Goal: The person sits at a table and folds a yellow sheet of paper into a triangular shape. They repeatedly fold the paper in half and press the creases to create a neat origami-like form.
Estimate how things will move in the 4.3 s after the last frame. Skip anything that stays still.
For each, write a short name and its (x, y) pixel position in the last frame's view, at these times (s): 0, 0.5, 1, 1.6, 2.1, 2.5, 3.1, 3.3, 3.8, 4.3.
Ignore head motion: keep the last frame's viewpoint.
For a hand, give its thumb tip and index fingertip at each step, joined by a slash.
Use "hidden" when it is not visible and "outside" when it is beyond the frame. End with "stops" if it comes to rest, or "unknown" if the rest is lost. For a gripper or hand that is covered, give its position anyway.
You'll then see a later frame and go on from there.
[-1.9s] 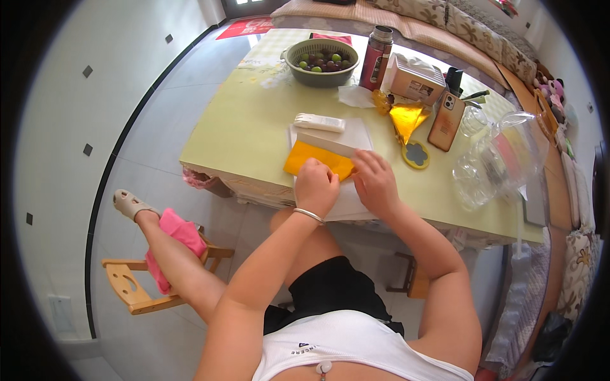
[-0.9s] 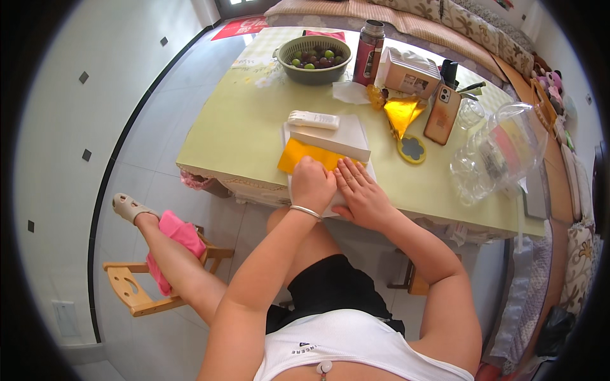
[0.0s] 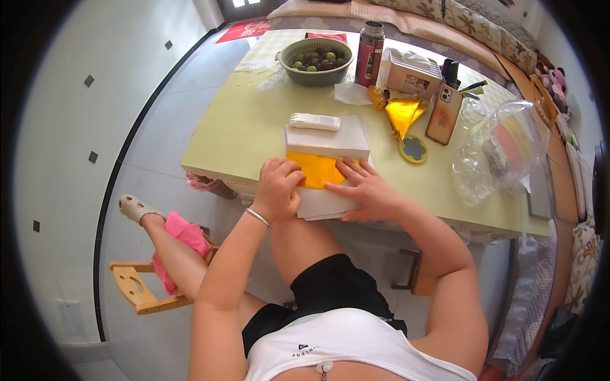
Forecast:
gold foil paper sheet: (318, 170) (328, 172) (327, 172) (323, 173) (319, 175) (320, 173) (334, 171) (334, 172) (337, 181) (335, 175)
left hand: (295, 188)/(301, 179) (305, 189)/(311, 182) (308, 173)/(304, 154) (305, 174)/(299, 159) (301, 189)/(303, 175) (315, 201)/(320, 180) (324, 180)/(310, 171) (320, 175)/(306, 148) (327, 179)/(324, 166) (339, 219)/(339, 184)
right hand: (345, 215)/(326, 185) (332, 193)/(340, 187) (332, 187)/(336, 183) (331, 183)/(324, 168) (330, 183)/(323, 168) (330, 184)/(323, 167) (344, 172)/(337, 150) (351, 157)/(339, 131) (338, 178)/(329, 159) (345, 190)/(343, 153)

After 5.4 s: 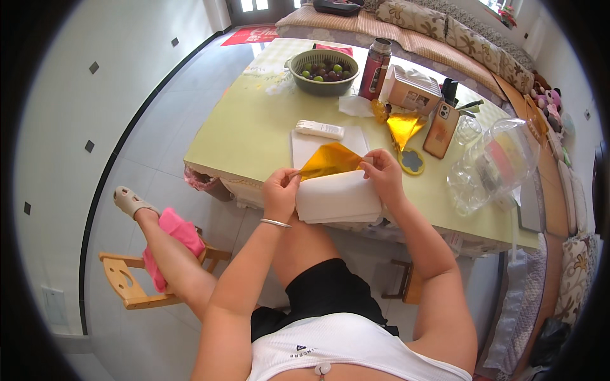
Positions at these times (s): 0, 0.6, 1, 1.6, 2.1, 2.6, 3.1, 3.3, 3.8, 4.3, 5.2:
gold foil paper sheet: (330, 160) (321, 162) (317, 168) (318, 171) (382, 129) (402, 128) stops
left hand: (297, 176)/(297, 174) (290, 177)/(290, 173) (290, 184)/(287, 175) (293, 189)/(292, 189) (317, 196)/(311, 184) (335, 223)/(326, 200) (330, 220)/(322, 196) (320, 212)/(317, 189) (291, 193)/(305, 183) (310, 195)/(307, 179) (301, 176)/(294, 180)
right hand: (361, 164)/(363, 159) (354, 161)/(352, 158) (347, 167)/(344, 163) (347, 167)/(347, 167) (407, 106)/(404, 97) (416, 110)/(421, 93) (351, 213)/(350, 198) (352, 216)/(348, 204) (352, 202)/(353, 199) (350, 189)/(355, 188) (366, 168)/(373, 173)

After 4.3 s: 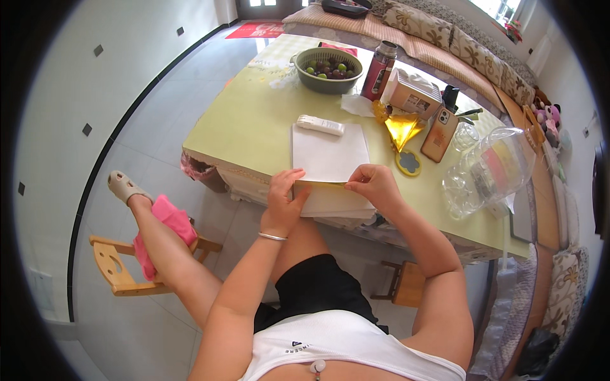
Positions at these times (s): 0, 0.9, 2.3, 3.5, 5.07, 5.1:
gold foil paper sheet with white back: (330, 158) (331, 159) (334, 157) (325, 161) (336, 170) (335, 170)
left hand: (306, 189)/(304, 173) (298, 169)/(292, 173) (309, 176)/(331, 158) (291, 153)/(286, 145) (309, 176)/(327, 171) (309, 176)/(326, 171)
right hand: (347, 185)/(352, 184) (363, 166)/(370, 172) (359, 164)/(369, 165) (354, 158)/(361, 144) (360, 167)/(360, 154) (358, 165)/(357, 148)

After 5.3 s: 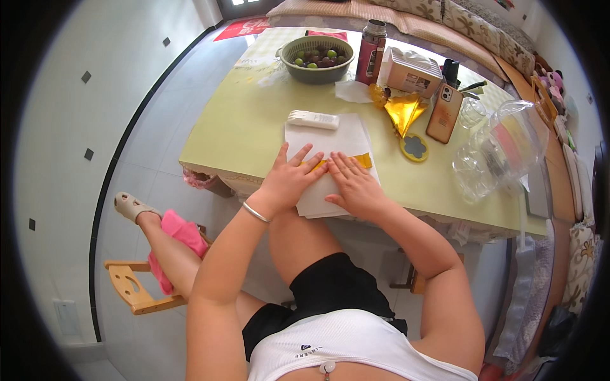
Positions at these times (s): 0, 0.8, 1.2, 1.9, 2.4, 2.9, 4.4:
gold foil paper sheet with white back: (329, 165) (335, 164) (328, 163) (328, 162) (327, 162) (337, 117) (319, 149)
left hand: (303, 178)/(323, 163) (325, 176)/(320, 172) (322, 168)/(319, 169) (320, 169)/(317, 166) (303, 173)/(302, 172) (321, 126)/(322, 130) (329, 212)/(321, 173)
right hand: (329, 191)/(332, 159) (359, 169)/(360, 165) (341, 168)/(334, 153) (338, 165)/(332, 153) (355, 165)/(351, 157) (369, 148)/(383, 118) (354, 186)/(355, 181)

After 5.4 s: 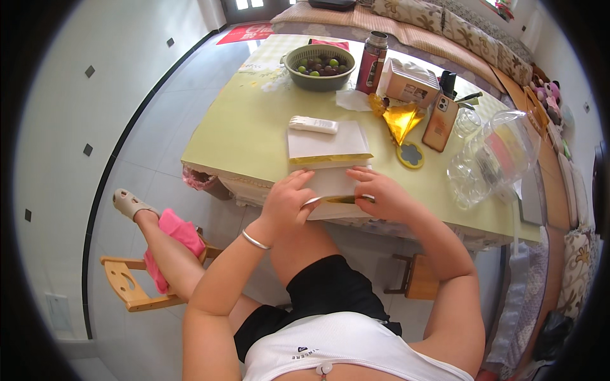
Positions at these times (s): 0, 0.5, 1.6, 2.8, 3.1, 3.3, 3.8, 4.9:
gold foil paper sheet with white back: (330, 155) (330, 155) (330, 155) (330, 155) (331, 148) (331, 148) (327, 143) (328, 148)
gold foil paper sheet: (335, 190) (331, 176) (334, 175) (332, 176) (326, 165) (326, 164) (316, 156) (317, 170)
left hand: (315, 202)/(312, 197) (307, 171)/(301, 171) (344, 213)/(333, 175) (310, 198)/(309, 179) (289, 171)/(288, 158) (303, 164)/(302, 156) (328, 173)/(324, 176) (292, 189)/(299, 177)
right hand: (359, 200)/(360, 198) (352, 166)/(357, 164) (360, 162)/(367, 166) (351, 201)/(359, 169) (355, 188)/(354, 174) (354, 184)/(354, 182) (353, 166)/(356, 154) (338, 214)/(323, 186)

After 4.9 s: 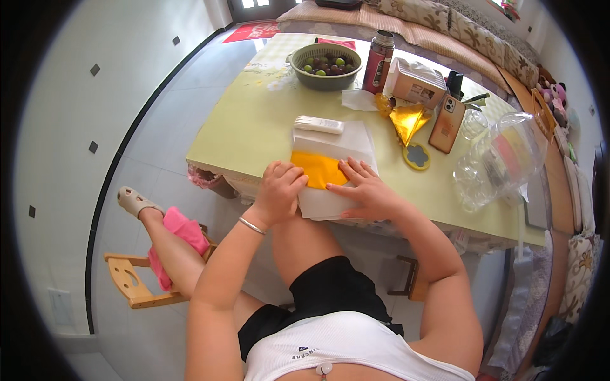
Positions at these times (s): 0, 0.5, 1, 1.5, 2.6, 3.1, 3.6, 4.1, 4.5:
gold foil paper sheet: (321, 170) (333, 174) (330, 177) (325, 178) (334, 179) (342, 178) (333, 177) (337, 182) (328, 170)
left hand: (297, 189)/(304, 178) (318, 194)/(318, 189) (307, 180)/(305, 168) (303, 181)/(300, 169) (317, 177)/(309, 161) (328, 193)/(325, 165) (346, 234)/(340, 189) (314, 196)/(317, 181) (300, 181)/(300, 179)
right hand: (343, 215)/(327, 186) (335, 196)/(342, 192) (335, 189)/(339, 185) (334, 188)/(326, 173) (347, 161)/(326, 138) (354, 173)/(352, 150) (348, 184)/(352, 149) (353, 200)/(353, 160) (357, 170)/(355, 163)

